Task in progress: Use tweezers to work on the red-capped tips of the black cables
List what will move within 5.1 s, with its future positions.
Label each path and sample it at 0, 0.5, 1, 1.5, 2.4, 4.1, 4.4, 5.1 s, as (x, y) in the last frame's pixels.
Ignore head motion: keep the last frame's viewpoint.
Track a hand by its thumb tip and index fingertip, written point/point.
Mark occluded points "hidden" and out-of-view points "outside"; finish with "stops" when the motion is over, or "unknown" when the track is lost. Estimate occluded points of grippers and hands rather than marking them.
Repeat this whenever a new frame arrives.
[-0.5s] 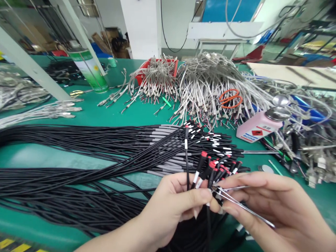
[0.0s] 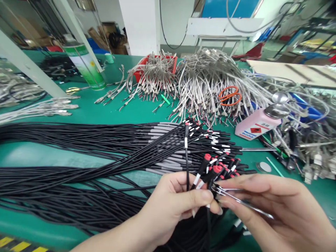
metal clipper-style tweezers: (240, 201) (289, 175) (250, 174) (238, 174) (247, 200) (235, 202) (237, 203) (240, 207)
bunch of red-capped black cables: (201, 182) (198, 173) (203, 182) (207, 188) (196, 181) (196, 181) (198, 184) (199, 182)
left hand: (219, 194)/(208, 198) (209, 178)/(209, 186) (221, 195)/(210, 192) (228, 208)/(218, 201) (218, 196)/(204, 187) (213, 191)/(204, 192) (216, 196)/(207, 194) (213, 189)/(212, 199)
right hand: (228, 201)/(245, 193) (271, 174)/(262, 164) (240, 170)/(222, 169) (226, 180)/(210, 178) (241, 200)/(246, 175) (225, 202)/(231, 180) unknown

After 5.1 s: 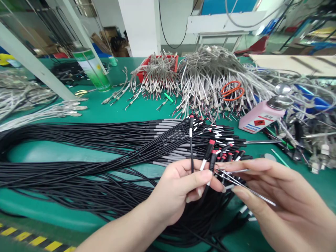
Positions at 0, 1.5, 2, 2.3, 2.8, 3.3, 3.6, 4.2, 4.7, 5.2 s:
metal clipper-style tweezers: (242, 185) (258, 160) (246, 181) (242, 179) (237, 179) (241, 180) (243, 183) (235, 184) (251, 171) (242, 159)
bunch of red-capped black cables: (204, 167) (215, 176) (209, 171) (207, 168) (204, 170) (204, 174) (202, 172) (202, 173) (204, 174) (216, 181)
left hand: (217, 171)/(216, 181) (233, 182)/(220, 178) (224, 169)/(218, 170) (220, 168)/(216, 168) (218, 169)/(210, 169) (222, 176)/(213, 172) (224, 177)/(214, 170) (225, 181)/(208, 169) (224, 176)/(212, 171) (231, 183)/(236, 196)
right hand: (234, 186)/(242, 165) (247, 162)/(247, 139) (238, 183)/(249, 162) (237, 181)/(244, 160) (229, 181)/(240, 163) (233, 184)/(242, 169) (232, 185)/(246, 165) (225, 187)/(236, 172) (239, 171)/(247, 152) (234, 161)/(217, 163)

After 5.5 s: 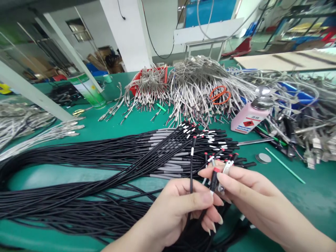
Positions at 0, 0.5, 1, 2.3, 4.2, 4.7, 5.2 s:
metal clipper-style tweezers: (226, 170) (225, 177) (222, 172) (235, 175) hidden hidden (242, 185)
bunch of red-capped black cables: (203, 191) (203, 193) (200, 192) (219, 180) (204, 192) (202, 194) (206, 192)
left hand: (215, 193)/(218, 204) (222, 204)/(211, 207) (213, 192)/(212, 202) (214, 188)/(216, 202) (213, 198)/(205, 187) (221, 216)/(202, 192) (221, 204)/(208, 188)
right hand: (217, 173)/(198, 176) (209, 183)/(213, 199) (208, 177)/(204, 193) (215, 181)/(222, 201) unknown

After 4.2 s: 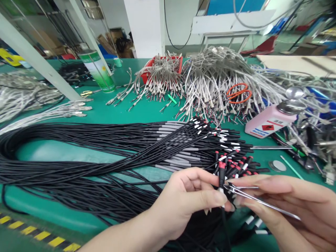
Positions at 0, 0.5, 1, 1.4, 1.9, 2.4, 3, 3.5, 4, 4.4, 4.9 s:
metal clipper-style tweezers: hidden hidden (267, 190) (245, 157) (249, 165) (271, 204) hidden (258, 167) (259, 171) (243, 158) (264, 172)
bunch of red-capped black cables: (170, 141) (170, 141) (170, 141) (170, 141) (165, 143) (179, 140) (220, 193) (208, 160) (194, 155) (195, 161) (195, 162)
left hand: (235, 199)/(222, 186) (246, 219)/(217, 190) (243, 207)/(223, 187) (202, 165)/(200, 168) (142, 165)/(144, 152) (168, 160)/(174, 139) (239, 237)/(225, 211) (245, 173)/(229, 175) (226, 164)/(211, 171) (229, 176)/(217, 171) (222, 171)/(213, 167)

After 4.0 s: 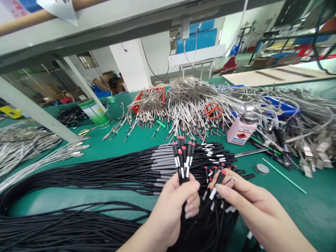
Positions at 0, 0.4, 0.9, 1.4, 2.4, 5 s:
metal clipper-style tweezers: (230, 181) (219, 172) (232, 182) (225, 188) (217, 178) hidden
bunch of red-capped black cables: (184, 176) (186, 182) (187, 183) (189, 184) (200, 190) (191, 186)
left hand: (203, 181)/(195, 190) (205, 192)/(200, 189) (200, 189)/(197, 185) (204, 189)/(199, 183) (217, 198)/(213, 191) (210, 198)/(202, 192)
right hand: (215, 186)/(216, 199) (212, 171)/(206, 155) (227, 180)/(231, 163) (221, 187)/(226, 171) (208, 189)/(204, 191) unknown

